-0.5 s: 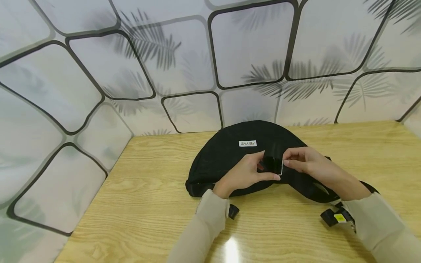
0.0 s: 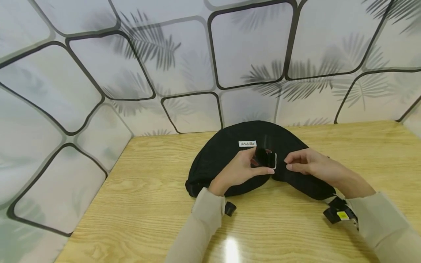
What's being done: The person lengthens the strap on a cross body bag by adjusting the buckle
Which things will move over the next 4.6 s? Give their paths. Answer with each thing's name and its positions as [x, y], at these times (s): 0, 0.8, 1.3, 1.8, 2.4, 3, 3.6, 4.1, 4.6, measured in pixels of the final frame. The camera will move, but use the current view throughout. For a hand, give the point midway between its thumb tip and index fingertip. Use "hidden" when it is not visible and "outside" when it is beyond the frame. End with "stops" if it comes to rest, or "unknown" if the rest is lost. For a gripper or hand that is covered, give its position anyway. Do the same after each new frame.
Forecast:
left hand: [273, 163] [280, 168] [278, 167] [279, 168] [264, 169] [247, 171] [232, 176] [220, 176] [223, 184]
right hand: [285, 168] [279, 155] [272, 162] [273, 164] [288, 165] [308, 168] [311, 175] [326, 176] [332, 181]

